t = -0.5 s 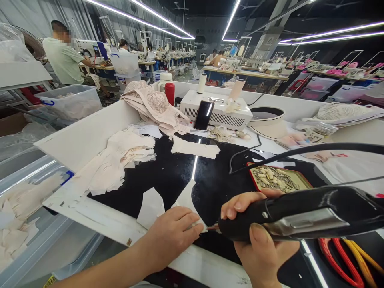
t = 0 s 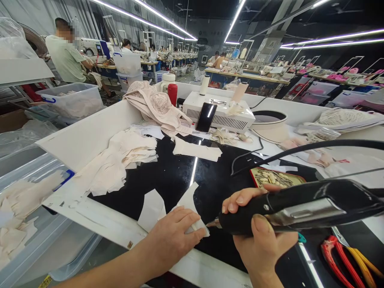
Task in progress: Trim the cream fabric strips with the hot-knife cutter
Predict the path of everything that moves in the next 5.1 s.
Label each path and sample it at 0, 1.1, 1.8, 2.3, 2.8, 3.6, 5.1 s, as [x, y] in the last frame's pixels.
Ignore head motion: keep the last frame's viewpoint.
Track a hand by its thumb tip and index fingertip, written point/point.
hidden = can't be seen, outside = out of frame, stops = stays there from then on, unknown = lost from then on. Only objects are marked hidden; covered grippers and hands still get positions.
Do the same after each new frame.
black hot-knife cutter: [297, 209] [278, 199] [288, 206] [284, 207] [286, 208] [271, 195] [242, 172]
seamed cream fabric piece: [182, 210] [183, 214] [182, 227] [184, 224] [186, 225] [187, 222] [186, 221]
left hand: [195, 230]/[205, 231] [200, 243]/[204, 228] [184, 210]/[193, 209] [186, 228]/[196, 218] [187, 240]/[198, 223] [191, 241]/[199, 224] [191, 239]/[202, 222]
right hand: [254, 210]/[267, 189] [237, 200]/[252, 183] [240, 206]/[256, 187] [238, 207]/[253, 187] [238, 207]/[255, 188] [233, 195]/[249, 180] [215, 172]/[230, 164]

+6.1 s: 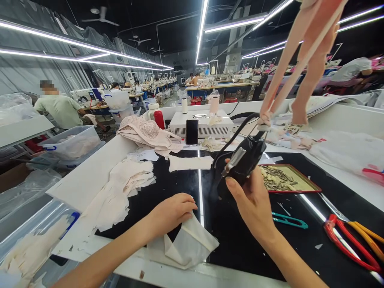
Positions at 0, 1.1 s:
black hot-knife cutter: [241, 162] [287, 181]
seamed cream fabric piece: [187, 242] [181, 210]
left hand: [190, 214]/[196, 212] [176, 194]/[175, 194]
right hand: [227, 177]/[236, 162] [178, 187]/[176, 193]

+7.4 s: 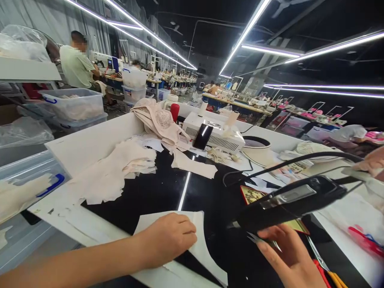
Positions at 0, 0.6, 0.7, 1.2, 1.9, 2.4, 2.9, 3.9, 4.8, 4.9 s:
black hot-knife cutter: [289, 201] [269, 189] [259, 186] [257, 185] [254, 187] [253, 187] [255, 187] [248, 186] [271, 212] [270, 213]
seamed cream fabric piece: [186, 232] [185, 237] [184, 237] [183, 236] [181, 235] [180, 236] [180, 236] [180, 237] [163, 213] [163, 213]
left hand: [187, 236]/[189, 245] [199, 230]/[201, 236] [200, 231]/[202, 235] [199, 232]/[204, 230] [201, 230]/[202, 230] [199, 233]/[200, 230] [200, 232]/[200, 230] [196, 229]/[200, 229] [195, 236]/[196, 241] [200, 241]/[199, 244]
right hand: [259, 236]/[267, 223] [240, 185]/[255, 177] [236, 182]/[248, 175] [235, 183]/[241, 175] [233, 186]/[240, 176] [233, 185]/[239, 176] [234, 185]/[240, 176] [227, 185]/[233, 176] [249, 215]/[249, 196] [246, 215]/[248, 197]

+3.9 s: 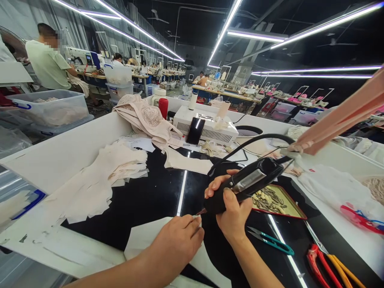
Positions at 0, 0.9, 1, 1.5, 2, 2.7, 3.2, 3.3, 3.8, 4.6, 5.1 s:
black hot-knife cutter: [245, 183] [272, 211] [271, 212] [268, 211] [270, 212] [270, 211] [270, 212] [271, 213] [279, 223] [281, 223] [283, 215]
seamed cream fabric piece: [179, 243] [158, 222] [158, 222] [158, 220] [157, 219] [157, 219] [157, 219] [157, 219] [157, 220] [161, 214] [162, 216]
left hand: [196, 233]/[199, 231] [194, 243]/[195, 247] [200, 247]/[199, 250] [198, 231]/[198, 237] [198, 240]/[195, 251] [202, 242]/[198, 248] [202, 241]/[201, 245] [202, 242]/[202, 244] [199, 241]/[201, 244] [184, 227]/[191, 231] [185, 231]/[185, 243]
right hand: [223, 186]/[229, 174] [250, 221]/[248, 197] [246, 220]/[247, 198] [247, 225]/[249, 199] [247, 224]/[248, 199] [245, 221]/[248, 198] [246, 220]/[249, 200] [248, 221]/[251, 201] [251, 232]/[253, 207] [252, 233]/[252, 207] [249, 224]/[252, 200]

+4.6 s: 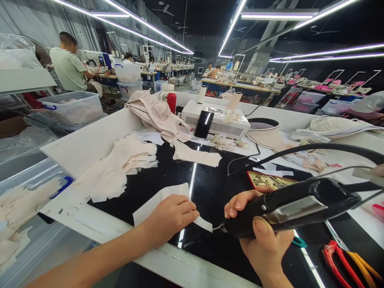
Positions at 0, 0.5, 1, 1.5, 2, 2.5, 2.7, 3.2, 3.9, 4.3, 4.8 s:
black hot-knife cutter: [288, 207] [286, 199] [257, 187] [270, 193] [266, 196] [281, 201] [278, 200] [277, 201] [285, 171] [277, 178] [257, 176]
seamed cream fabric piece: [170, 200] [171, 202] [170, 202] [170, 201] [170, 201] [171, 200] [170, 200] [171, 200] [185, 204] [185, 227] [181, 224]
left hand: [191, 212]/[198, 216] [192, 216]/[192, 226] [194, 217]/[195, 226] [194, 217]/[197, 225] [195, 218]/[201, 222] [191, 215]/[198, 224] [191, 215]/[199, 223] [191, 215]/[200, 222] [174, 206]/[182, 209] [187, 216]/[191, 214] [194, 226]/[199, 207]
right hand: [255, 213]/[258, 191] [252, 204]/[257, 184] [229, 190]/[237, 175] [242, 196]/[249, 180] [240, 202]/[245, 184] [247, 205]/[252, 186] [246, 206]/[252, 186] [245, 202]/[252, 185] [244, 177]/[259, 167] [240, 177]/[253, 173] [230, 177]/[241, 174]

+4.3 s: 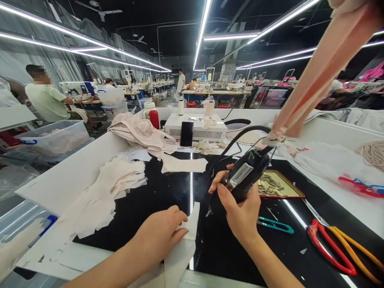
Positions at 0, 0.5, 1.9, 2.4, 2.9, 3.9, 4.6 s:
black hot-knife cutter: [243, 176] [229, 178] [222, 178] [226, 179] [223, 179] [224, 188] [228, 190]
seamed cream fabric piece: [182, 244] [178, 241] [174, 243] [173, 245] [171, 246] [171, 249] [183, 241]
left hand: [182, 231]/[185, 227] [191, 240]/[193, 218] [187, 242]/[188, 222] [186, 244]/[190, 222] [185, 240]/[192, 220] [186, 245]/[196, 217] [180, 240]/[177, 233]
right hand: [215, 182]/[226, 176] [207, 183]/[217, 178] [202, 184]/[210, 178] [202, 186]/[213, 179] [200, 185]/[210, 179] [200, 196]/[210, 183] [202, 198]/[210, 185]

